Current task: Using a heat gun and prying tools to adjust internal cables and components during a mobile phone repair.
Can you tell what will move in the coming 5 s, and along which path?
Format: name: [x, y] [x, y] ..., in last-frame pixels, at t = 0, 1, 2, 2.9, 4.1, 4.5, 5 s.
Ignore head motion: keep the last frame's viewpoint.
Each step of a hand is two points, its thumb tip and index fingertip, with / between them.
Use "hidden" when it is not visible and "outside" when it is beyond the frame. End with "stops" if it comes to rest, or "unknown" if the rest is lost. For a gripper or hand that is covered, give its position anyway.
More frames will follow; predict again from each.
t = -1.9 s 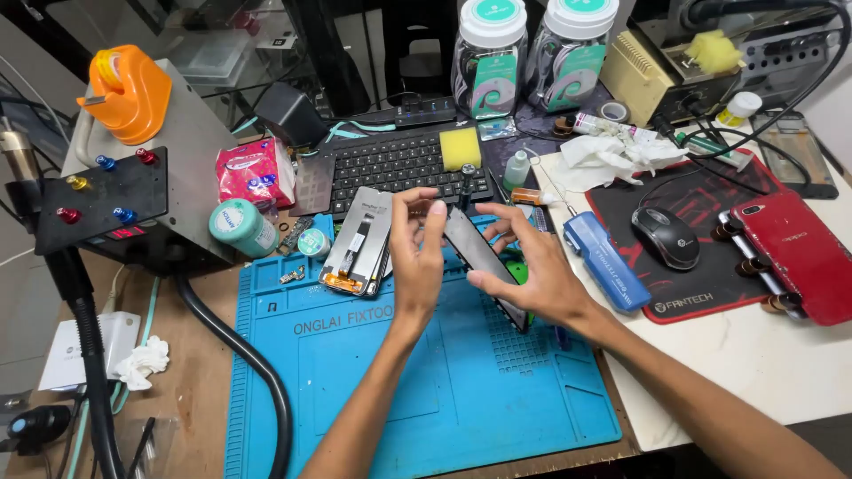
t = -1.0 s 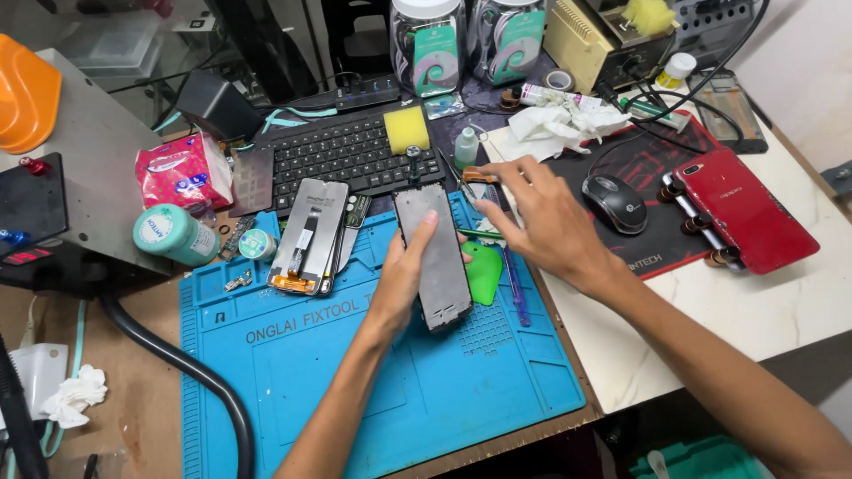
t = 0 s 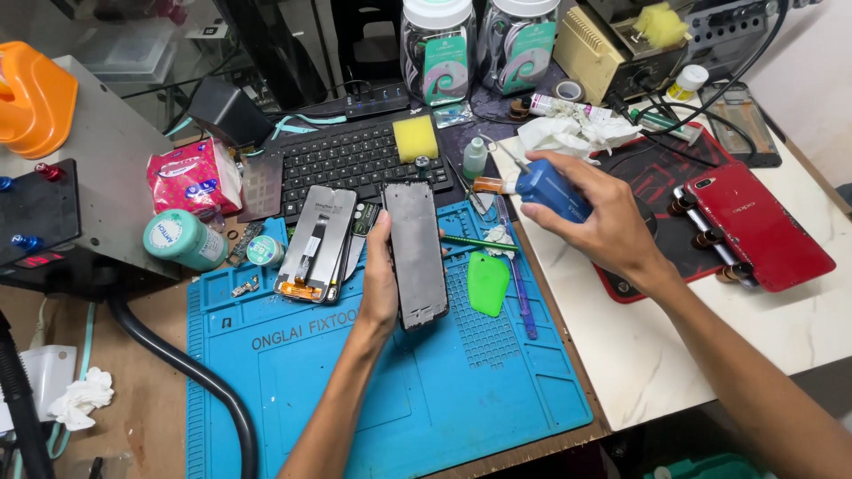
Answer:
blue rotary tool with metal rod: [554, 193] [540, 226] stops
left hand: [388, 215]/[440, 220] [400, 208]/[430, 212] stops
right hand: [523, 207]/[526, 151] [523, 242]/[523, 201] stops

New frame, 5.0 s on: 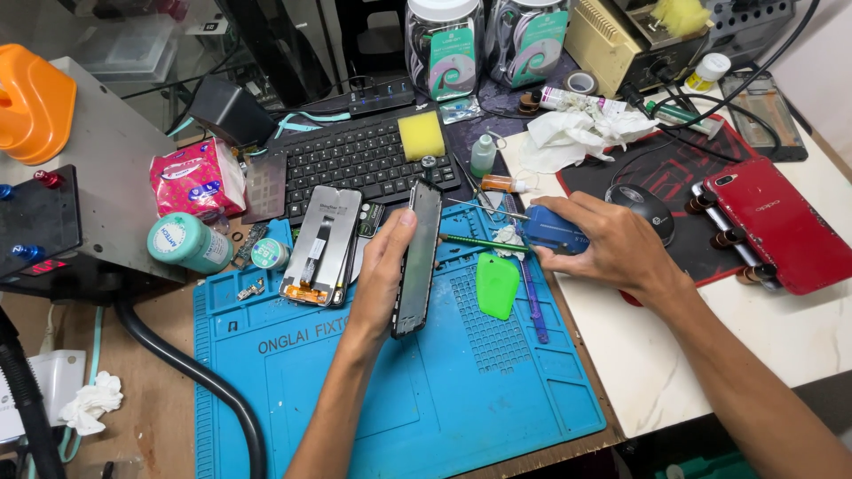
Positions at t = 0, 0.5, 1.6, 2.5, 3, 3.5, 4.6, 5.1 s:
left hand: [411, 214]/[440, 215] [422, 217]/[443, 212] [403, 212]/[433, 210] [427, 222]/[438, 204] [429, 223]/[437, 203] [427, 221]/[436, 204] [424, 222]/[439, 207] [419, 220]/[439, 210]
right hand: [537, 249]/[538, 205] [537, 248]/[537, 205] [537, 245]/[536, 200] [537, 248]/[535, 206] [536, 251]/[534, 209] [534, 253]/[531, 211] [536, 253]/[531, 214] [529, 260]/[525, 219]

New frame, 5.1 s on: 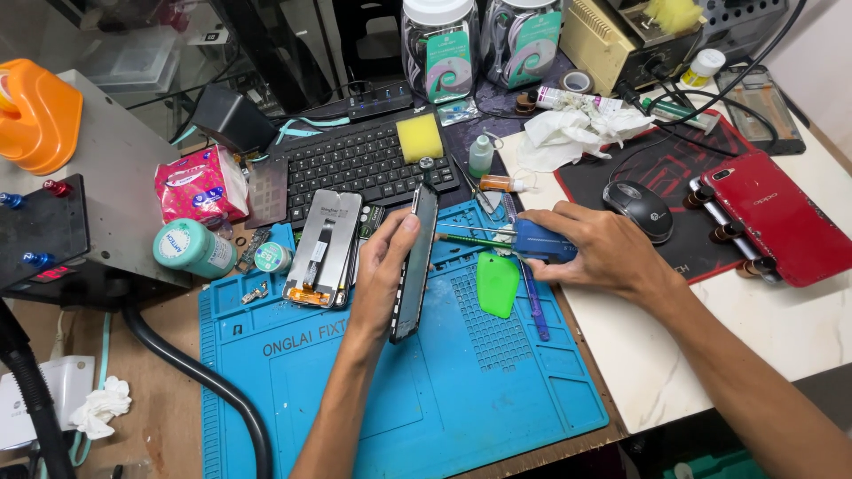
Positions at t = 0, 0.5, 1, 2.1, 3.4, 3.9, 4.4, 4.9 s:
phone body with exposed silver plate: [415, 263] [414, 261] [412, 261] [418, 266] [422, 283] [429, 289] [440, 305] [440, 307]
left hand: [417, 220]/[437, 211] [410, 217]/[438, 216] [403, 216]/[433, 219] [424, 224]/[437, 213] [437, 237]/[419, 213] [421, 237]/[409, 214] [433, 247]/[423, 241] [427, 233]/[427, 214]
right hand: [528, 259]/[524, 218] [537, 250]/[532, 211] [535, 255]/[530, 216] [539, 248]/[536, 207] stops

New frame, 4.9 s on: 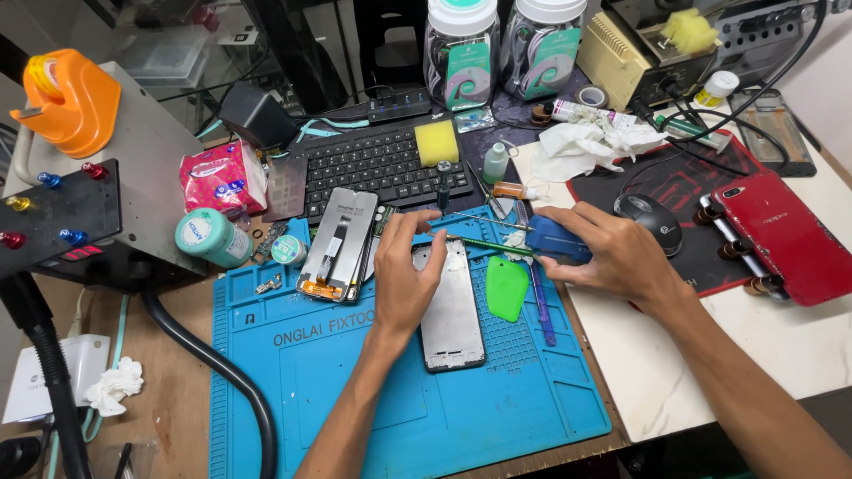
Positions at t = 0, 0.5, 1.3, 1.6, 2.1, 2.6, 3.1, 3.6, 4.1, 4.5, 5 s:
blue rotary tool with metal rod: [558, 239] [551, 247] [547, 251] [545, 252] [551, 251] [549, 256] [550, 260] [556, 261] [565, 260] [574, 244] [566, 246]
left hand: [441, 234]/[442, 215] [441, 232]/[444, 226] [435, 240]/[437, 237] [432, 241]/[433, 235] [450, 251]/[441, 246] [445, 259]/[440, 251] [444, 268]/[436, 266] [448, 280]/[443, 284] [461, 283]/[449, 284] [433, 232]/[439, 232] [460, 250]/[452, 244]
right hand: [542, 257]/[542, 215] [535, 265]/[530, 221] [530, 270]/[525, 227] [528, 270]/[524, 228] [539, 272]/[528, 229] [537, 275]/[526, 231] [538, 279]/[528, 234] [545, 279]/[538, 236] [547, 278]/[544, 238] [554, 264]/[559, 218] [550, 268]/[552, 223]

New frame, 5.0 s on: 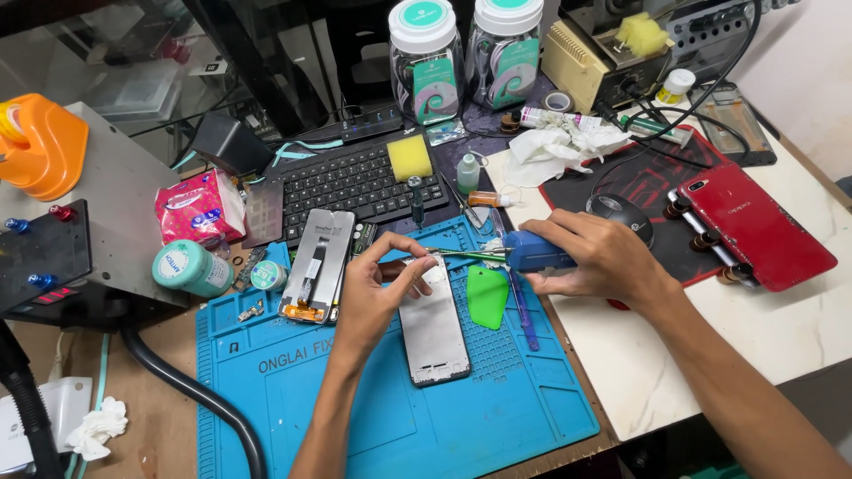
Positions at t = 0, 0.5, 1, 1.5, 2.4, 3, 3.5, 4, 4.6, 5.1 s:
left hand: [434, 263]/[427, 257] [438, 270]/[429, 263] [438, 273]/[429, 271] [433, 283]/[426, 285] [409, 268]/[403, 262] [377, 243]/[379, 249] [372, 253]/[377, 250] [392, 255]/[373, 278] [401, 251]/[396, 256] [413, 258]/[407, 249]
right hand: [527, 273]/[525, 228] [528, 275]/[523, 233] [527, 280]/[525, 233] [531, 283]/[529, 234] [519, 276]/[521, 234] [518, 271]/[524, 228] [518, 268]/[526, 227] [510, 267]/[512, 224] [514, 247]/[533, 214] [508, 253]/[535, 221]

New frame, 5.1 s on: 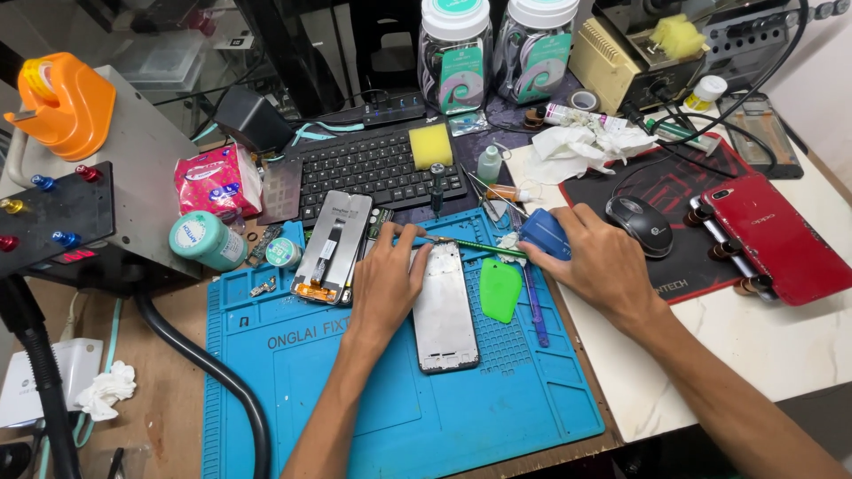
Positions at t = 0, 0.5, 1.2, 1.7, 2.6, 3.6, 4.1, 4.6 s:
phone body with exposed silver plate: [445, 306] [445, 309] [460, 279] [477, 282] [456, 282] [451, 291] [439, 301] [439, 301]
blue rotary tool with metal rod: [549, 236] [548, 235] [572, 250] stops
left hand: [429, 248]/[423, 238] [435, 262]/[431, 240] [413, 229]/[409, 209] [427, 244]/[434, 203] [455, 257]/[439, 197] [415, 236]/[410, 210] [402, 224]/[417, 218] [162, 283]/[186, 294]
right hand: [524, 248]/[554, 219] [526, 248]/[550, 217] [471, 276]/[459, 274] [496, 269]/[473, 267] [469, 286]/[453, 264] [467, 266]/[466, 244] [459, 276]/[465, 251] [279, 341]/[266, 331]

